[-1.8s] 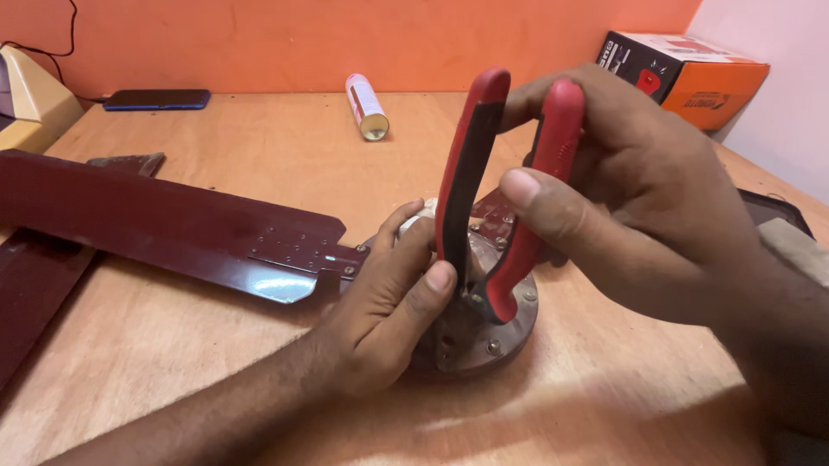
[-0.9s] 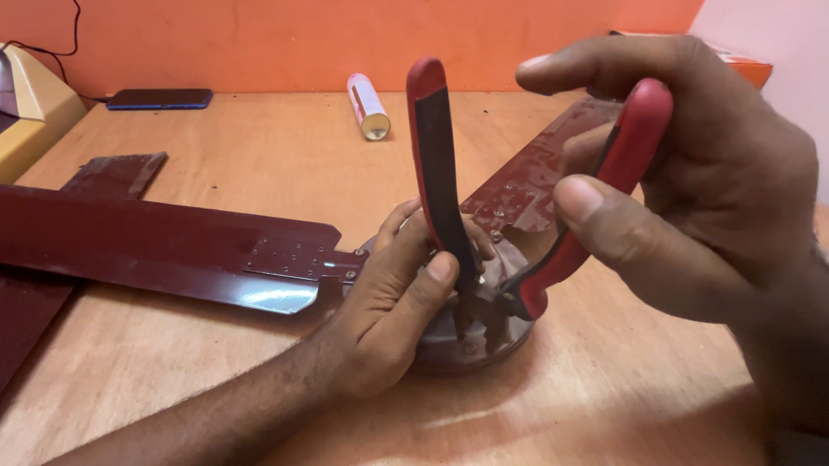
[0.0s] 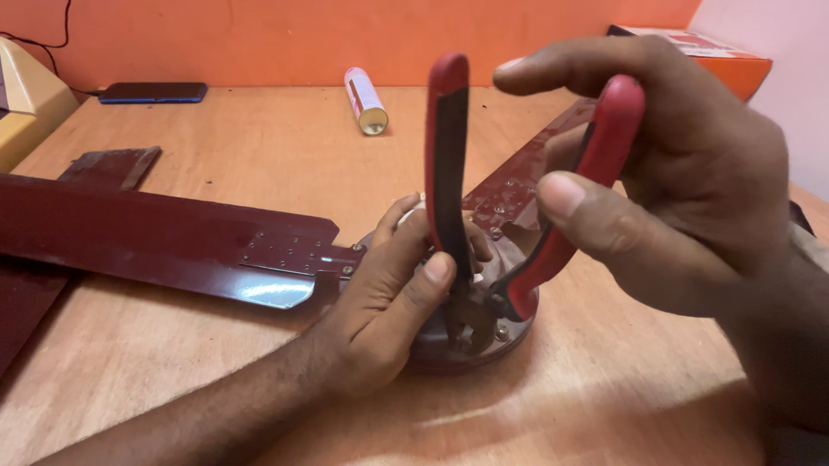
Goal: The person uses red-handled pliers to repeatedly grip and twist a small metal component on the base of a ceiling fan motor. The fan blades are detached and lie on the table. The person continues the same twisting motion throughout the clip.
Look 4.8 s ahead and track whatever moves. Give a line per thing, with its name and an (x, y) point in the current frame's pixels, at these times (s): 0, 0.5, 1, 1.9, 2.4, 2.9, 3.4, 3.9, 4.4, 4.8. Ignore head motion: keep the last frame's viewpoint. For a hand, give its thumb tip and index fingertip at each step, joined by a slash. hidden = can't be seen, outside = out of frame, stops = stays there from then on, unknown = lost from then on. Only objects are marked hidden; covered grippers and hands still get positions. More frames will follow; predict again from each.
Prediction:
red and black pliers: (496, 233) (498, 234) (499, 230) (512, 247) (496, 242) (524, 242) (525, 245) (553, 261) (551, 256) (544, 245)
left hand: (449, 260)/(485, 249) (447, 262)/(483, 251) (449, 266)/(482, 247) (498, 352)/(513, 298) (513, 330)/(524, 292) (512, 342)/(525, 307) (502, 348)/(512, 298) (489, 379)/(495, 300) (503, 375)/(500, 294) (489, 364)/(484, 297)
right hand: (556, 177)/(529, 65) (562, 191)/(531, 81) (556, 185)/(525, 29) (605, 189)/(478, 127) (542, 205)/(479, 114) (481, 185)/(531, 116) (502, 159)/(512, 108) (557, 232)/(560, 133) (527, 250)/(534, 65) (500, 293)/(500, 62)

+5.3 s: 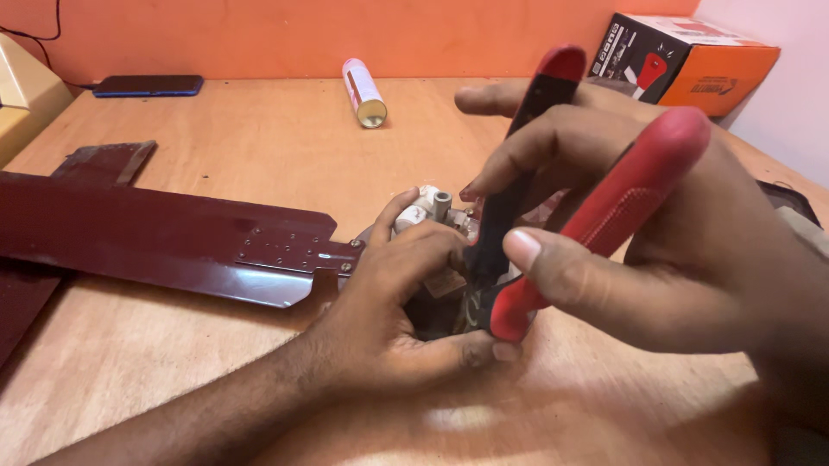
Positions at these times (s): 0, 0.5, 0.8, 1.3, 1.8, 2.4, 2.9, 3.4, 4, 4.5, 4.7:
red and black pliers: (544, 233) (546, 224) (534, 233) (526, 228) (524, 242) (517, 237) (507, 225) (536, 237) (515, 236) (490, 226) (488, 218)
left hand: (504, 361)/(498, 251) (493, 356)/(492, 247) (495, 360)/(497, 229) (501, 359)/(508, 209) (436, 285)/(478, 266) (456, 300)/(497, 252) (495, 312)/(500, 239) (502, 380)/(493, 244) (435, 282)/(483, 245) (443, 300)/(479, 222) (455, 304)/(483, 248)
right hand: (527, 250)/(501, 198) (561, 244)/(472, 149) (558, 244)/(478, 156) (537, 213)/(489, 37) (626, 139)/(522, 109) (608, 170)/(497, 124) (507, 254)/(510, 87) (547, 262)/(491, 19) (619, 225)/(509, 58) (574, 176)/outside (483, 248)/(440, 129)

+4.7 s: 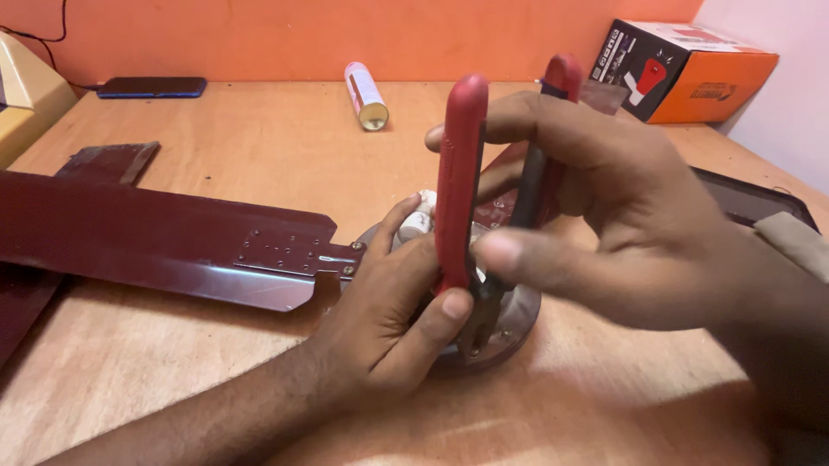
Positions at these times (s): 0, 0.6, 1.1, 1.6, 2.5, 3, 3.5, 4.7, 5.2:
red and black pliers: (490, 220) (521, 225) (538, 226) (567, 255) (564, 231) (562, 239) (581, 255) (553, 235) (555, 244)
left hand: (457, 304)/(484, 249) (506, 400)/(490, 248) (495, 367)/(465, 276) (494, 366)/(494, 260) (501, 360)/(495, 261) (496, 366)/(493, 269) (507, 392)/(498, 268) (497, 405)/(487, 265) (502, 399)/(517, 281)
right hand: (484, 250)/(444, 132) (473, 276)/(533, 66) (567, 220)/(474, 73) (701, 299)/(505, 150) (609, 155)/(568, 100) (530, 159)/(590, 139) (587, 166)/(608, 108) (620, 181)/(567, 68) (658, 167)/(556, 136)

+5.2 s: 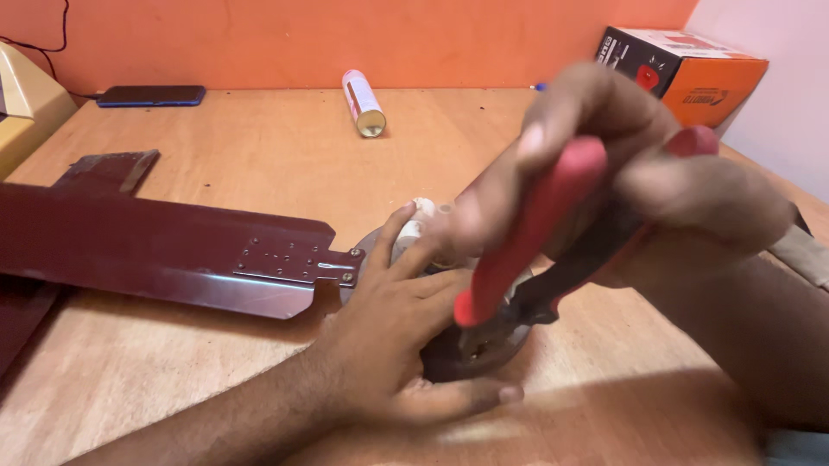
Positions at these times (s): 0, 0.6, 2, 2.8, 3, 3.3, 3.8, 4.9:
red and black pliers: (551, 252) (558, 238) (544, 230) (542, 233) (553, 242) (547, 239) (536, 243) (545, 250)
left hand: (501, 405)/(515, 287) (475, 339)/(523, 299) (487, 388)/(488, 275) (486, 399)/(513, 304) (469, 397)/(514, 295) (476, 351)/(511, 285) (470, 331)/(503, 286) (471, 342)/(512, 326)
right hand: (650, 177)/(550, 147) (640, 234)/(569, 171) (567, 258)/(503, 107) (615, 207)/(555, 89) (643, 203)/(545, 68) (644, 130)/(603, 80) (685, 119)/(562, 166) (670, 200)/(546, 136)

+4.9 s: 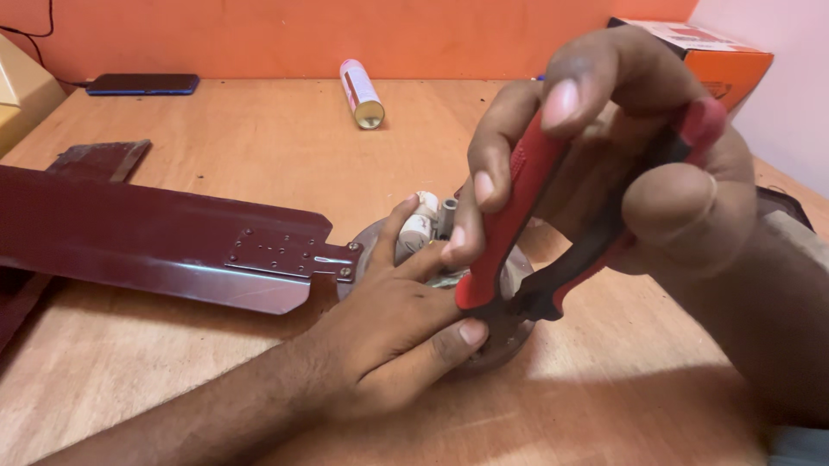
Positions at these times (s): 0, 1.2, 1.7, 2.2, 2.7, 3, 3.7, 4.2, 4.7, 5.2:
red and black pliers: (551, 239) (589, 258) (598, 252) (583, 253) (556, 217) (564, 216) (538, 224) (519, 208) (560, 193) (534, 200)
left hand: (470, 335)/(512, 318) (491, 390)/(523, 269) (511, 356)/(543, 280) (507, 359)/(539, 296) (513, 330)/(519, 240) (530, 333)/(512, 239) (481, 372)/(508, 235) (483, 397)/(502, 230) (499, 254)/(490, 213) (468, 246)/(453, 207)
right hand: (687, 185)/(553, 117) outside/(752, 201) (823, 136)/(695, 216) (762, 172)/(641, 197) (532, 278)/(542, 64) (500, 258)/(561, 32) (546, 209)/(508, 72) (541, 161)/(584, 116) (607, 84)/(637, 104) (604, 105)/(634, 117)

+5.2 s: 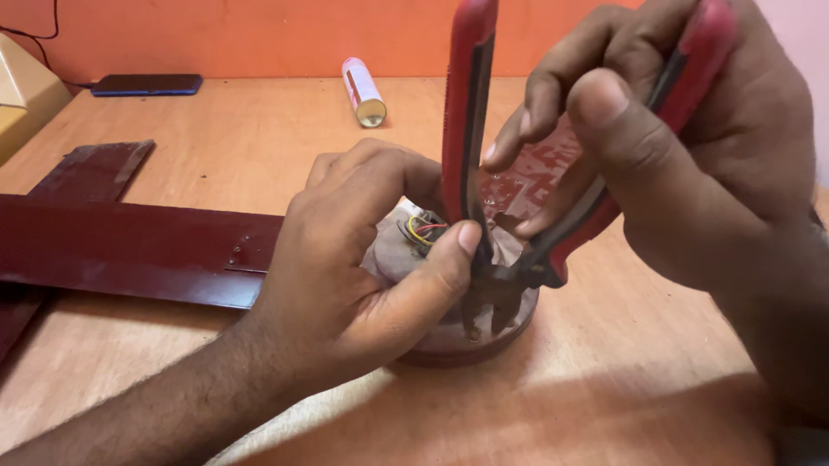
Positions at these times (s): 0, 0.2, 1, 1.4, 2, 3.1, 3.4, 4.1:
red and black pliers: (531, 194) (527, 200) (520, 200) (531, 199) (551, 201) (545, 204) (553, 202) (582, 208)
small metal bolt: (474, 334) (474, 334) (474, 334) (495, 330) (505, 329) hidden hidden hidden
left hand: (465, 241)/(450, 202) (460, 257)/(452, 210) (464, 247)/(460, 209) (509, 388)/(475, 223) (469, 377)/(473, 236) (507, 336)/(538, 296) (499, 336)/(523, 277) (485, 380)/(513, 254)
right hand: (602, 94)/(634, 107) (584, 115)/(628, 115) (567, 116)/(583, 112) (591, 104)/(566, 71) (693, 107)/(531, 44) (642, 157)/(522, 100) (518, 215)/(518, 40) (556, 213)/(558, 49)

